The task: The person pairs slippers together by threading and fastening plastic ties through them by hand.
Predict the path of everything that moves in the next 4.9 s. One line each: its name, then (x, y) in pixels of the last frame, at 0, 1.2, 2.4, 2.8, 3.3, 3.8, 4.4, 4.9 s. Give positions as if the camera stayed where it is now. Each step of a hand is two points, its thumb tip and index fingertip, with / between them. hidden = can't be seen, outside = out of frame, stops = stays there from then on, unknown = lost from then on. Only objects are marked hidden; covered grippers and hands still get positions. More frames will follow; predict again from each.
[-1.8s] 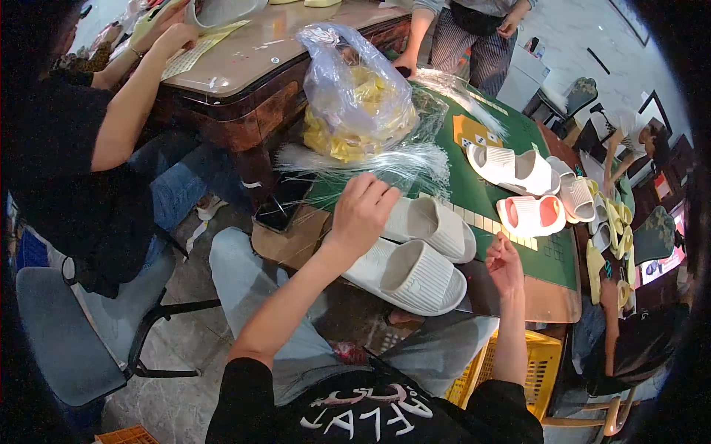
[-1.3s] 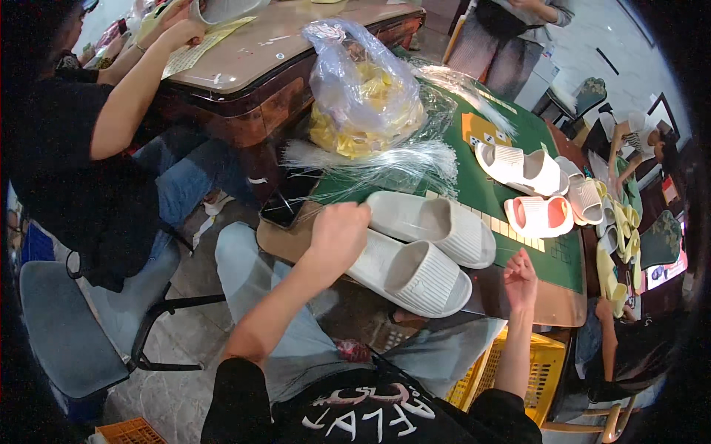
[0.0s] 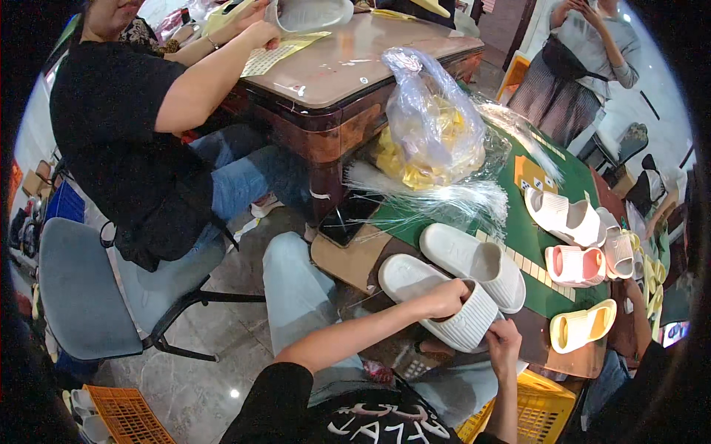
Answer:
thin clear plastic tie: (480, 314) (523, 304) (521, 304) (522, 304) (525, 306) (533, 309) (530, 295) (529, 297)
left hand: (469, 313)/(473, 308) (525, 301)/(521, 299) (509, 311)/(520, 299) (507, 312)/(520, 298) (507, 315)/(521, 301) (522, 315)/(523, 309) (524, 300)/(519, 296) (518, 308)/(517, 301)
right hand: (485, 335)/(486, 327) (532, 308)/(529, 309) (524, 310)/(524, 299) (525, 309)/(525, 299) (528, 313)/(528, 306) (532, 314)/(533, 310) (525, 303)/(523, 304) (522, 305)/(520, 307)

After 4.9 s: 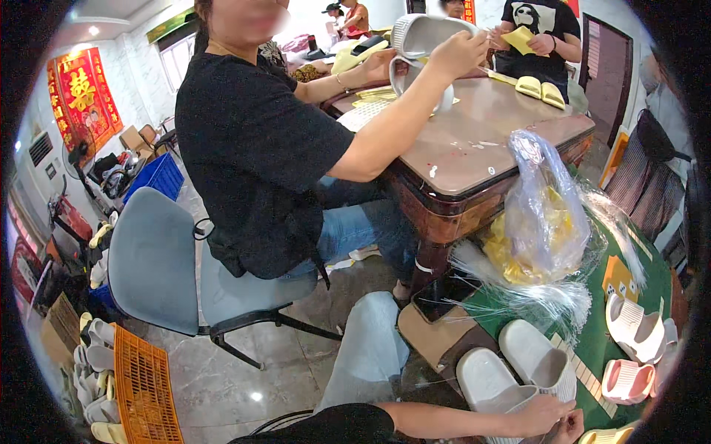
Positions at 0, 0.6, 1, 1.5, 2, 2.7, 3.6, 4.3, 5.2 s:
white ribbed slipper: (493, 392) (493, 392) (493, 392) (498, 401) (510, 414) (614, 250) (500, 125) (500, 125) hidden
white ribbed slipper: (538, 359) (538, 359) (538, 359) (539, 362) (558, 374) (637, 187) (529, 112) (529, 112) hidden
left hand: (560, 416)/(563, 409) (566, 412)/(560, 410) (521, 387)/(543, 368) (520, 394)/(537, 377) (523, 410)/(546, 397) (497, 387)/(507, 376) (494, 395)/(509, 383) (491, 390)/(505, 381) outside/(579, 443)
right hand: (565, 414)/(563, 415) (564, 415)/(560, 417) (561, 422)/(576, 409) (541, 423)/(562, 397) (561, 430)/(589, 408) (659, 290)/(672, 267) (569, 116)/(576, 104) (534, 328)/(532, 318) (519, 357)/(518, 344)

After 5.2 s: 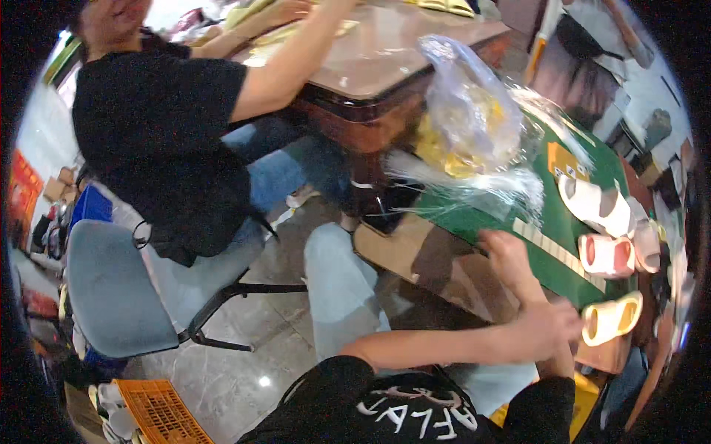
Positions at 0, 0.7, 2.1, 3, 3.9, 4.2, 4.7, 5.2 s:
yellow ribbed slipper: (612, 317) (612, 317) (612, 317) (607, 315) (538, 287) (533, 289) (580, 312) (514, 306)
yellow ribbed slipper: hidden hidden hidden (603, 325) (510, 294) (510, 293) (507, 283) (488, 272)
left hand: (558, 338)/(585, 312) (481, 233)/(479, 203) (509, 341)/(508, 339) (481, 356)/(478, 355) (510, 329)/(522, 300) (515, 325)/(506, 310) (478, 294)/(480, 289) (482, 282)/(490, 262)
right hand: (485, 245)/(479, 233) (544, 226)/(543, 227) (577, 303)/(570, 303) (618, 323)/(615, 328) (569, 272)/(563, 266) (561, 241)/(554, 242) (610, 272)/(604, 264) (552, 274)/(553, 265)

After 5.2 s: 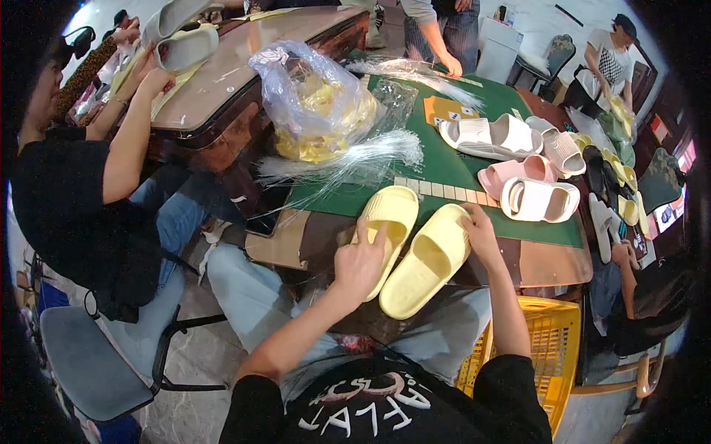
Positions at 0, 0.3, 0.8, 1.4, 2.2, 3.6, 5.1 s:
yellow ribbed slipper: (428, 261) (416, 260) (374, 256) stops
yellow ribbed slipper: (381, 238) (372, 231) (375, 211) stops
thin clear plastic tie: hidden hidden hidden (324, 187) (413, 210) (446, 241) (468, 239)
left hand: (379, 248)/(380, 228) (394, 245)/(389, 238) (368, 230)/(367, 218) (317, 201)/(317, 203) (388, 208)/(389, 208) (345, 227)/(345, 238) (463, 241)/(460, 242)
right hand: (463, 218)/(462, 209) (450, 224)/(448, 213) (459, 225)/(453, 221) (436, 217)/(434, 217) (432, 222)/(431, 216) (456, 258)/(447, 256) (463, 249)/(466, 250)

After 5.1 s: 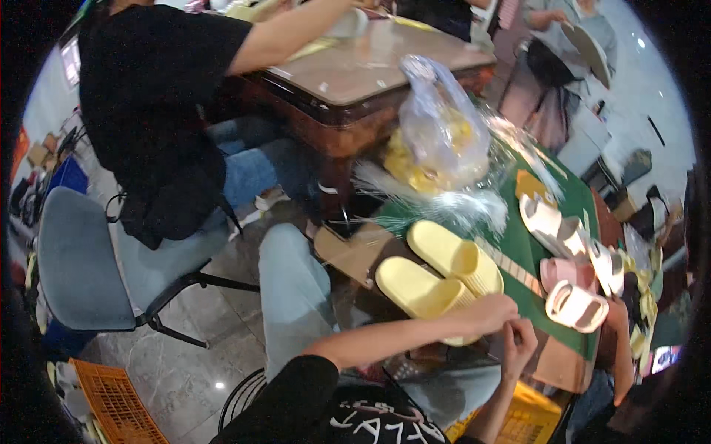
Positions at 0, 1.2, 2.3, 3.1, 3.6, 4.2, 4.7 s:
thin clear plastic tie: (514, 317) (513, 302) (509, 301) stops
left hand: (510, 318)/(506, 317) (510, 299)/(504, 300) (508, 298)/(502, 297) (506, 300)/(499, 299) (504, 299)/(496, 298) (504, 300)/(497, 297) (501, 304)/(495, 301)
right hand: (507, 324)/(509, 326) (510, 309)/(505, 315) (508, 309)/(504, 315) (505, 309)/(502, 311) (502, 310)/(500, 313) stops

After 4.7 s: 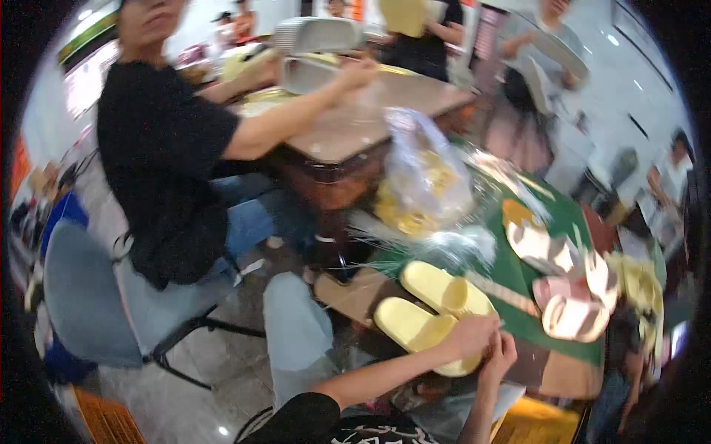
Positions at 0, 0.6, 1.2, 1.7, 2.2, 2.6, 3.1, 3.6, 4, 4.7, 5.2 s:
thin clear plastic tie: (499, 325) (475, 317) (475, 313) (469, 312) (492, 322) (490, 319) (474, 326) (468, 317) (472, 319) stops
left hand: (493, 325)/(488, 323) (478, 309)/(470, 312) (476, 300)/(469, 306) (470, 304)/(466, 307) (489, 321)/(483, 321) (489, 317)/(483, 318) (479, 316)/(474, 317) stops
right hand: (494, 334)/(492, 334) (478, 322)/(476, 321) (476, 321)/(473, 321) (470, 319)/(468, 318) (486, 331)/(485, 330) (487, 330)/(485, 332) (475, 328)/(474, 326) (471, 323)/(468, 321) (475, 324)/(470, 323) stops

